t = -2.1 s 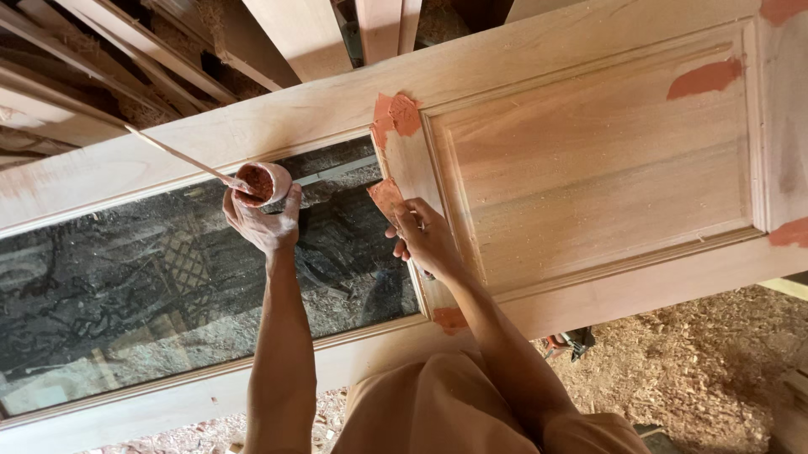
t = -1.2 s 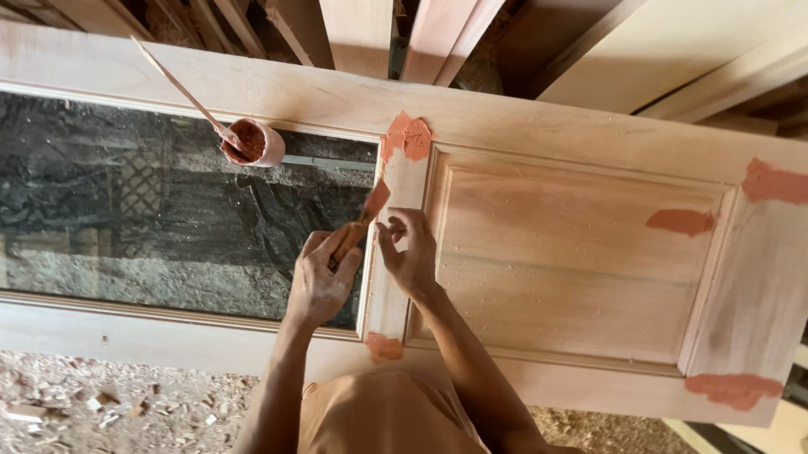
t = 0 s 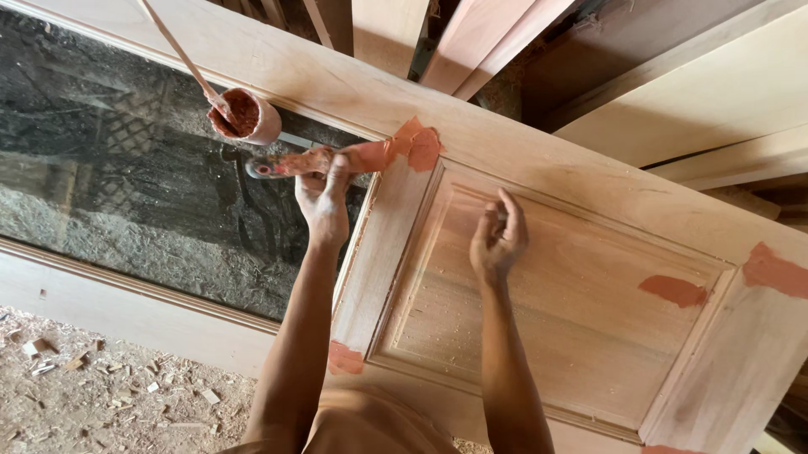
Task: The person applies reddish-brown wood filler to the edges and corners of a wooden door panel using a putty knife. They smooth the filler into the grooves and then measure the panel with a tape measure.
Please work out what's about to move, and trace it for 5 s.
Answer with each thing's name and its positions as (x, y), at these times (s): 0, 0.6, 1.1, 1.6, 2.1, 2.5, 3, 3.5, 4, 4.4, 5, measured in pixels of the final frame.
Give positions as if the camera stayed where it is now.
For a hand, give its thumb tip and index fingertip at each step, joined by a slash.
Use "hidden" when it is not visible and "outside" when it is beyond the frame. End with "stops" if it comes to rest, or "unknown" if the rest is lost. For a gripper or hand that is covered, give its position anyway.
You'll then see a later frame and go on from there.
putty knife with stained handle: (318, 161) (317, 163) (323, 159) (328, 146) (334, 133) (343, 130) (341, 160) (383, 211) (404, 210) (396, 223) (307, 165)
left hand: (338, 160)/(333, 154) (337, 156)/(339, 158) (344, 153)/(341, 154) (351, 143)/(347, 147) (362, 135)/(355, 133) (370, 134)/(362, 132) (361, 161)/(353, 158) (399, 195)/(399, 190) (405, 208)/(409, 183) (401, 238)/(400, 200) (333, 161)/(327, 156)
right hand: (493, 205)/(501, 189) (478, 200)/(484, 185) (480, 193)/(480, 183) (477, 195)/(477, 185) (476, 197)/(476, 188) (470, 201)/(473, 189) (470, 194)/(471, 191) (470, 189)/(471, 181) (463, 181)/(465, 176) stops

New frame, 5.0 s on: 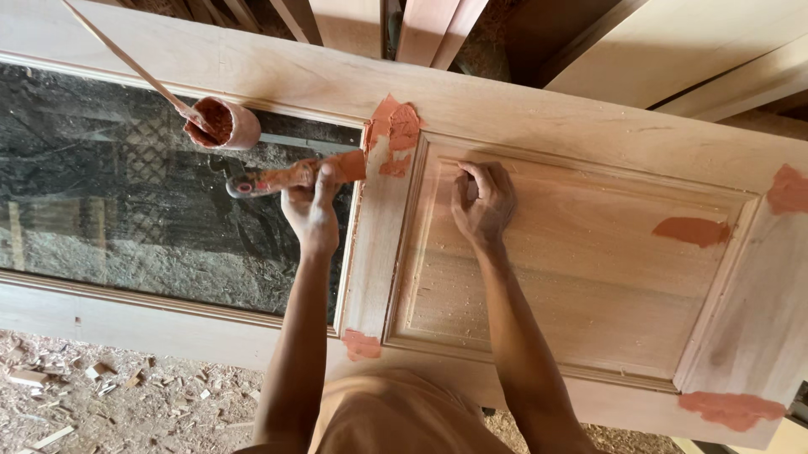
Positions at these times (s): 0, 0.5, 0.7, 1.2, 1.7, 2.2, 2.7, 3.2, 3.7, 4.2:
putty knife with stained handle: (300, 175) (302, 172) (300, 172) (301, 160) (303, 153) (307, 141) (314, 145) (371, 206) (393, 223) (391, 278)
left hand: (326, 169)/(320, 164) (329, 162)/(323, 159) (327, 161)/(320, 160) (330, 152)/(320, 149) (336, 147)/(322, 146) (343, 140)/(330, 141) (345, 144)/(334, 148) (377, 187)/(381, 172) (391, 214)/(393, 188) (393, 268)/(396, 244)

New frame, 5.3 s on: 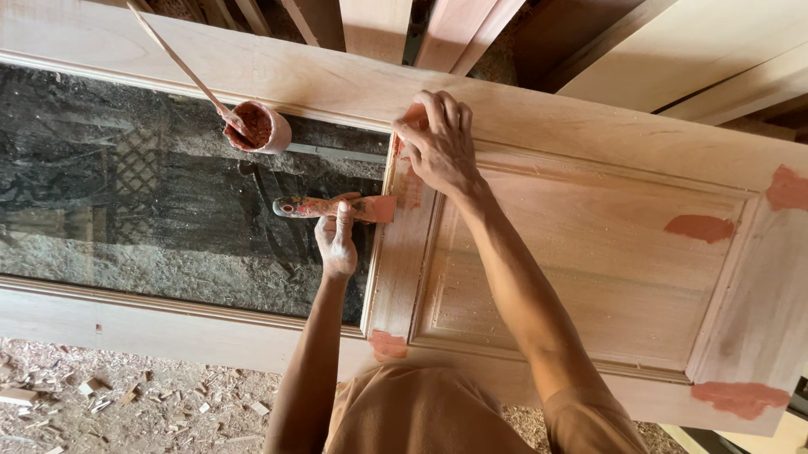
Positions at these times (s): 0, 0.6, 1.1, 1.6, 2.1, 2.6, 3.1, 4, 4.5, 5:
putty knife with stained handle: (336, 208) (333, 145) (345, 141) (342, 148) (347, 143) (331, 151) (340, 160) (351, 214) (332, 238) (371, 224)
left hand: (343, 205)/(358, 197) (360, 137)/(354, 135) (368, 132)/(360, 132) (362, 134)/(350, 140) (369, 136)/(357, 137) (350, 143)/(348, 146) (352, 146)/(352, 148) (347, 221)/(366, 207) (321, 230)/(342, 228) (311, 262)/(340, 258)
right hand: (409, 141)/(398, 130) (478, 110)/(480, 98) (474, 116)/(477, 102) (475, 120)/(477, 105) (475, 122)/(477, 111) (476, 120)/(479, 109) (480, 120)/(482, 111) (458, 136)/(454, 136) (359, 220)/(347, 199) (374, 188)/(368, 208)

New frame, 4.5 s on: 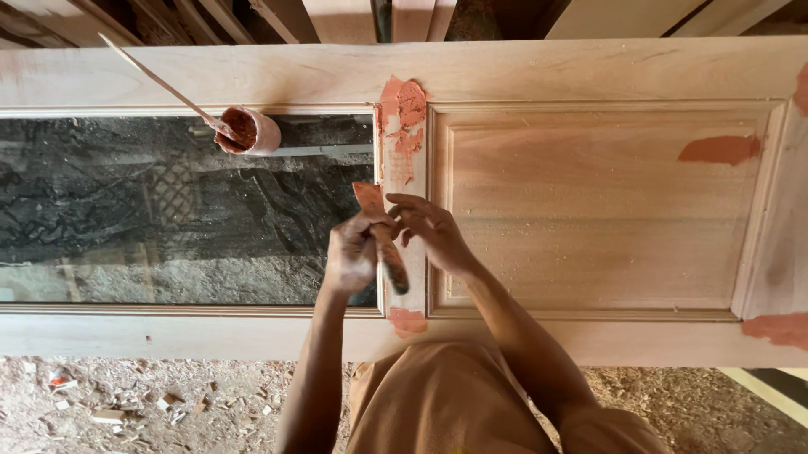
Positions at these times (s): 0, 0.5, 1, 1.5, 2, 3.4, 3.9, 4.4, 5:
putty knife with stained handle: (381, 236) (412, 218) (425, 211) (453, 209) (446, 230) (388, 201) (396, 196) stops
left hand: (370, 230)/(388, 225) (367, 259)/(393, 252) (292, 249)/(299, 236) (281, 262)/(289, 251) (279, 259)/(287, 251) (378, 182)/(373, 187) (385, 184)/(382, 180) stops
right hand: (403, 215)/(388, 198) (411, 184)/(406, 204) (412, 190)/(428, 196) (447, 205)/(451, 196) (437, 234)/(428, 203) (378, 213)/(397, 181) (385, 206)/(405, 178) (387, 201)/(406, 176) (387, 200)/(407, 173)

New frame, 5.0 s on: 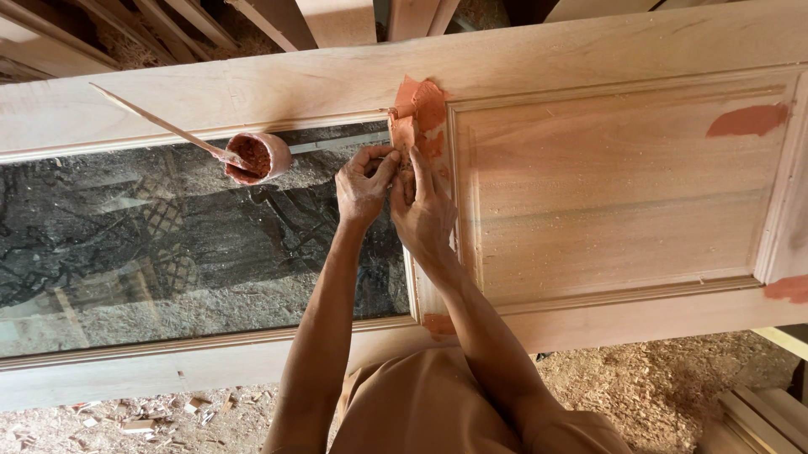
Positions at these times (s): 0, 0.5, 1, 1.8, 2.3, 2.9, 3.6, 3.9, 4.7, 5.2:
putty knife with stained handle: (405, 168) (409, 172) (405, 160) (404, 158) (405, 158) (406, 159) (407, 162) (408, 166) (384, 182) (385, 163)
left hand: (397, 155)/(392, 151) (399, 156)/(395, 153) (394, 148)/(392, 143) (394, 148)/(390, 142) (396, 149)/(392, 142) (396, 148)/(393, 141) (398, 150)/(395, 144) (399, 153)/(396, 147) (368, 154)/(373, 152) (372, 133)/(373, 133)
right hand: (398, 178)/(415, 146) (402, 182)/(420, 147) (396, 172)/(415, 135) (395, 169)/(413, 135) (397, 169)/(415, 135) (397, 170)/(414, 135) (399, 171)/(414, 140) (398, 174)/(417, 141) (391, 187)/(388, 156) (383, 166)/(386, 139)

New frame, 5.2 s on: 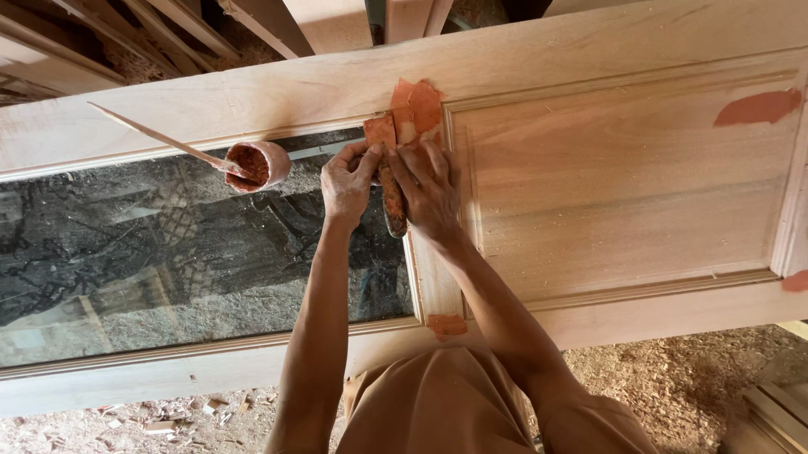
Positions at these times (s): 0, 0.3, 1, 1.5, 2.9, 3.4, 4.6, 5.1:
putty knife with stained handle: (389, 177) (386, 177) (387, 178) (385, 179) (386, 178) (385, 179) (443, 52) (407, 55)
right hand: (388, 179)/(390, 153) (384, 179)/(390, 153) (383, 180)/(390, 155) (386, 178)/(389, 154) (384, 179)/(391, 158) (381, 181)/(389, 157) (422, 80)/(427, 53) (393, 87)/(392, 69)

